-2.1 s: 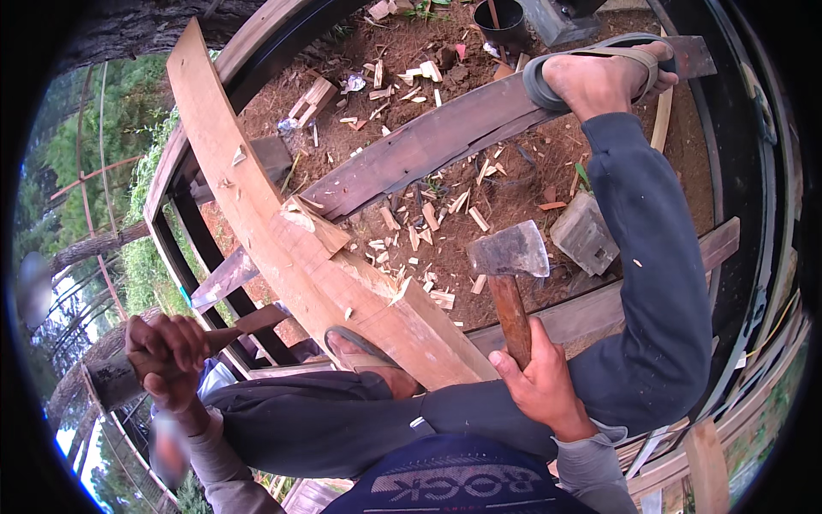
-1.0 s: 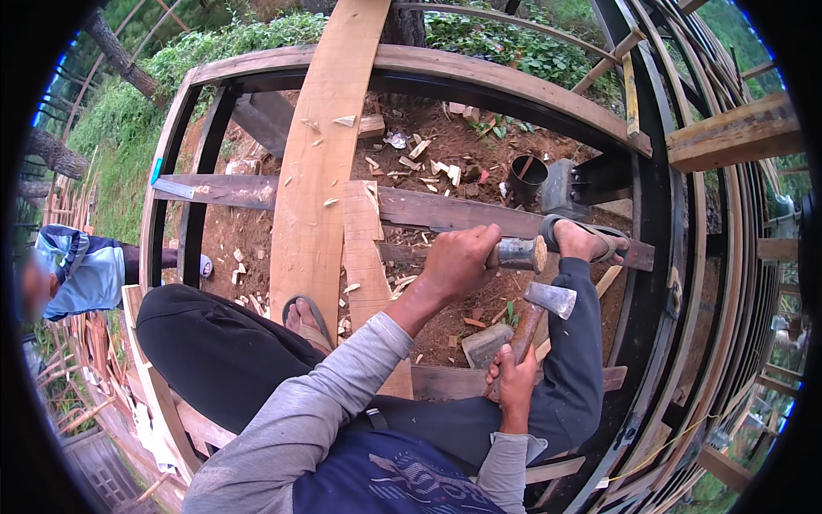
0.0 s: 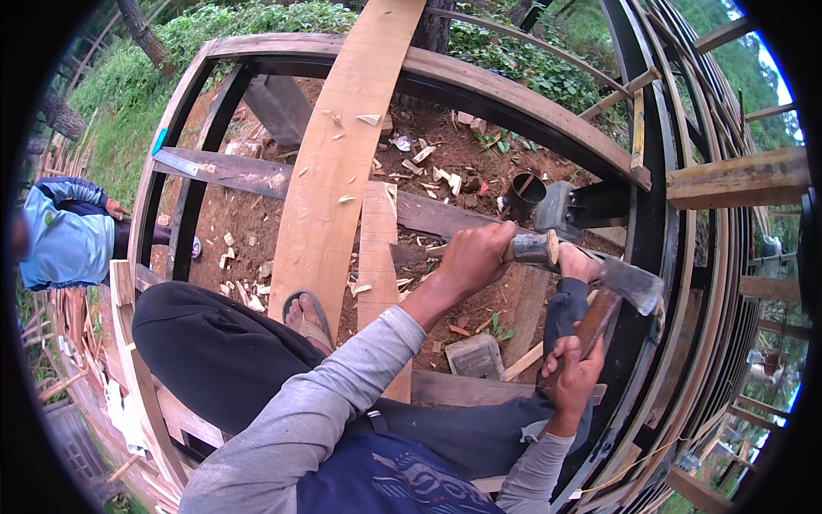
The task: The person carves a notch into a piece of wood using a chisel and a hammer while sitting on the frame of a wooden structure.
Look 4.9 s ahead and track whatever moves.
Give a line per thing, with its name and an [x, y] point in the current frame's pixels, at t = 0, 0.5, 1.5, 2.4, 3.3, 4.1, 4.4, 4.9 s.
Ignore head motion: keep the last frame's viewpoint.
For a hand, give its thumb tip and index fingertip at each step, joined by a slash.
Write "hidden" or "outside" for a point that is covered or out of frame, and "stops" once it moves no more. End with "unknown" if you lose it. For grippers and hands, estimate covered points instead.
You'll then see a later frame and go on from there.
wood-handled chisel with metal collar: [495, 249] [486, 241] [441, 281] [410, 250] [466, 288] [507, 348] [510, 313] [503, 209]
wood-handled hatchet: [598, 315] [719, 303] [579, 330] [528, 319] [516, 320] [525, 324] [518, 343] [521, 330]
left hand: [502, 251]/[502, 238] [495, 246]/[491, 226] [471, 282]/[462, 270] [438, 252]/[427, 238] [489, 300]/[471, 281] [504, 359]/[512, 337] [503, 316]/[510, 303] [520, 214]/[505, 213]
right hand: [573, 336]/[577, 325] [688, 323]/[682, 304] [545, 363]/[545, 360] [496, 342]/[500, 336] [491, 342]/[491, 341] [492, 360]/[491, 361] [499, 353]/[502, 346] [502, 357]/[502, 355]

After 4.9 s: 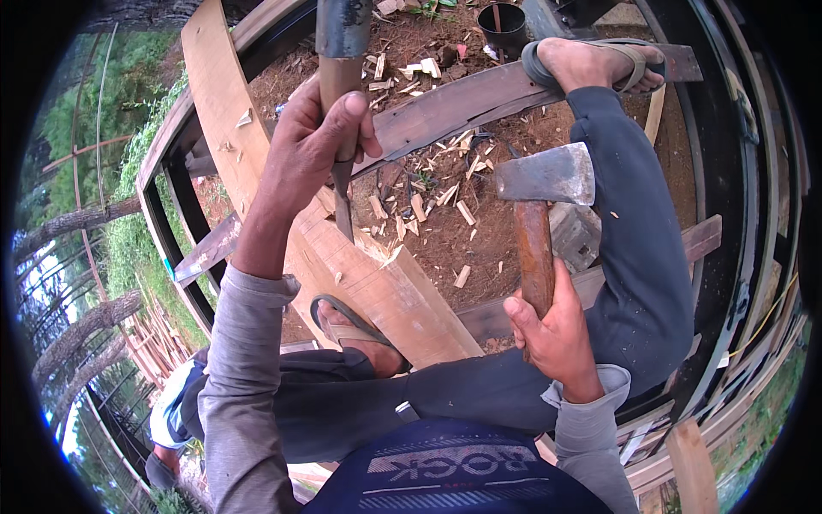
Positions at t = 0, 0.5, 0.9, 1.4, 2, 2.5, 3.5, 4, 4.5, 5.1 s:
wood-handled chisel with metal collar: [342, 109] [365, 121] [376, 122] [380, 141] [345, 170] [355, 200] [358, 142] [351, 155] [353, 173] [332, 193]
wood-handled hatchet: [534, 231] [535, 238] [534, 239] [533, 226] hidden hidden [642, 167] outside outside [711, 129]
left hand: [359, 95]/[364, 103] [401, 124]/[388, 117] [410, 133]/[395, 125] [411, 158]/[396, 140] [385, 182]/[371, 164] [381, 206]/[372, 183] [393, 151]/[379, 152] [392, 160]/[375, 158] [389, 184]/[375, 164] [363, 202]/[353, 197]
right hand: [508, 298]/[525, 280] [508, 306]/[524, 287] [507, 306]/[524, 284] [520, 288]/[534, 251] unknown

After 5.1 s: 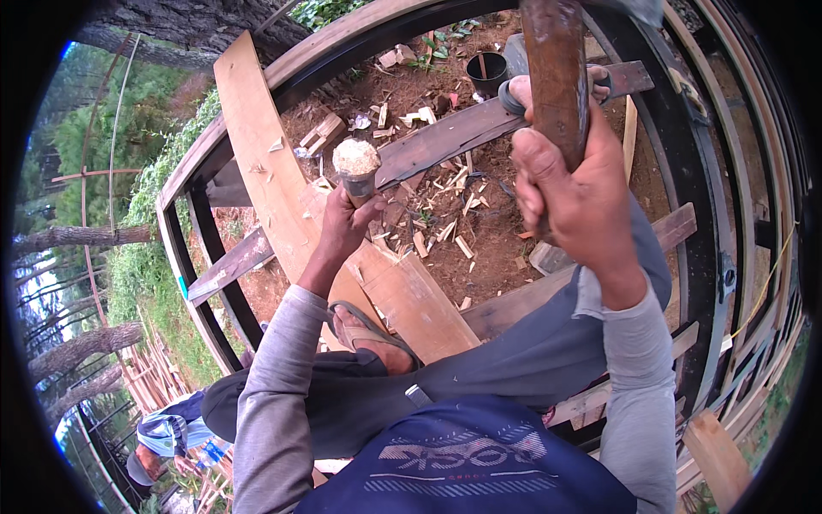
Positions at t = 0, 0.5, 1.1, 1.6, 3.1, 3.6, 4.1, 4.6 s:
wood-handled chisel with metal collar: [358, 193] [307, 253] [395, 158] [405, 166] [364, 225] [384, 216] [459, 221] [436, 230]
wood-handled hatchet: [559, 77] [535, 140] [534, 137] [530, 138] [564, 100] [551, 196] [545, 176] [531, 178]
left hand: [382, 199]/[374, 197] [337, 250]/[327, 244] [414, 159]/[401, 182] [431, 168]/[412, 188] [388, 228]/[384, 215] [409, 212]/[384, 195] [487, 209]/[464, 209] [451, 223]/[433, 219]
right hand: [495, 160]/[499, 136] [526, 201]/[525, 183] [532, 197]/[537, 181] [528, 197]/[535, 185] [527, 213]/[536, 178] [529, 234]/[537, 222] [521, 219]/[529, 210] [505, 218]/[517, 210]

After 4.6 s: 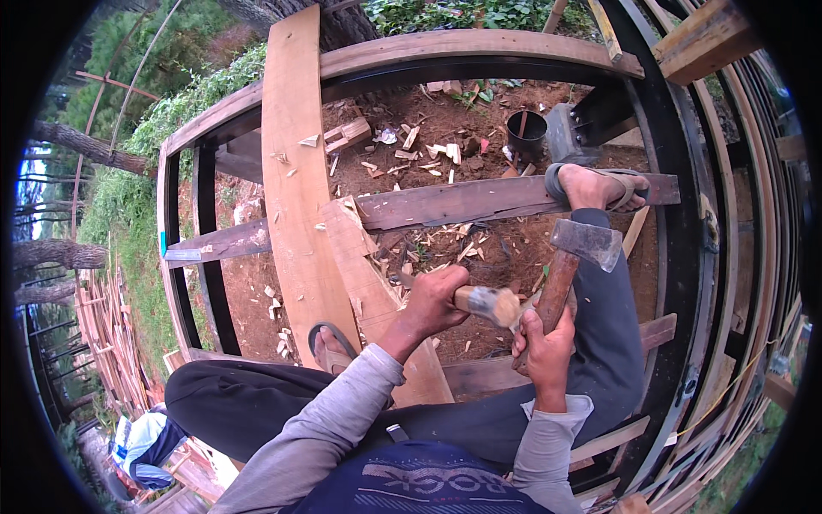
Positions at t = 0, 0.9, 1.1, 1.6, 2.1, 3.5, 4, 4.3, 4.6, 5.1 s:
wood-handled chisel with metal collar: [457, 297] [462, 258] [453, 245] [452, 230] [451, 214] [282, 230] [262, 205] [443, 232] [457, 240] [430, 193]
wood-handled hatchet: [561, 280] [562, 281] [562, 279] [557, 279] [669, 341] [555, 286] [538, 298] [546, 294] [552, 290] [549, 284]
left hand: [473, 295]/[459, 287] [482, 245]/[458, 248] [469, 232]/[447, 234] [456, 230]/[446, 220] [453, 216]/[439, 206] [274, 212]/[276, 220] [195, 194]/[230, 201] [465, 231]/[450, 221] [465, 239]/[460, 228] [446, 194]/[428, 183]
right hand: [528, 310]/[538, 303] [530, 314]/[539, 308] [526, 312]/[537, 306] [524, 312]/[536, 302] [589, 337]/[604, 315] [516, 331]/[523, 321] [515, 336]/[516, 336] [516, 332]/[522, 327] [517, 327]/[525, 323] [517, 319]/[525, 310]

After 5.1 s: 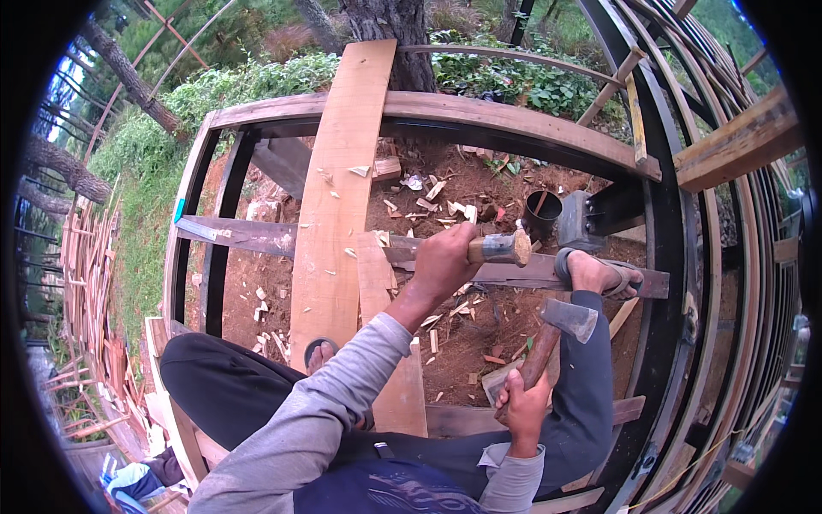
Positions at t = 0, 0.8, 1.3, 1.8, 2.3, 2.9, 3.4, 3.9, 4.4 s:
wood-handled chisel with metal collar: [467, 249] [453, 236] [449, 249] [439, 251] [435, 259] [316, 293] [361, 184] [419, 192] [429, 209]
wood-handled hatchet: [545, 347] [635, 275] [631, 307] [574, 308] [519, 327] [501, 367] [519, 360] stops
left hand: [480, 254]/[470, 241] [462, 233]/[451, 225] [458, 245]/[450, 239] [455, 255]/[447, 252] [455, 260]/[444, 256] [326, 279]/[325, 278] [333, 166]/[355, 167] [444, 201]/[425, 199] [454, 217]/[437, 220]
right hand: [512, 371]/[519, 365] [607, 322]/[604, 311] [578, 356]/[582, 350] [546, 381]/[561, 360] [536, 375]/[547, 363] [473, 390]/[478, 389] [485, 393]/[489, 390] [504, 388]/[500, 387] [492, 388]/[497, 385]

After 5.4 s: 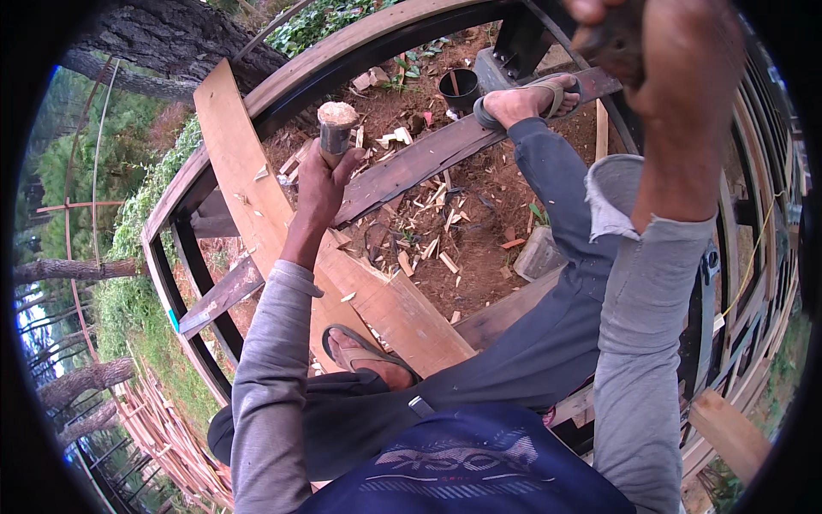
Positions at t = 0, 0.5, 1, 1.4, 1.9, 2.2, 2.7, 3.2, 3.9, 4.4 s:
wood-handled chisel with metal collar: [333, 154] [337, 152] [338, 156] [336, 161] [335, 165] [295, 229] [170, 287] [112, 461] [238, 204] [360, 170]
wood-handled hatchet: [614, 36] [367, 108] [382, 119] [551, 50] [646, 49] [459, 133] [510, 185] [494, 232] [612, 329] [665, 427]
left hand: [361, 151]/[344, 150] [369, 144]/[348, 143] [365, 155]/[349, 149] [366, 160]/[347, 155] [361, 168]/[345, 161] [323, 212]/[313, 212] [144, 281]/[147, 277] [127, 438]/[109, 425] [255, 244]/[241, 208] [366, 203]/[359, 171]

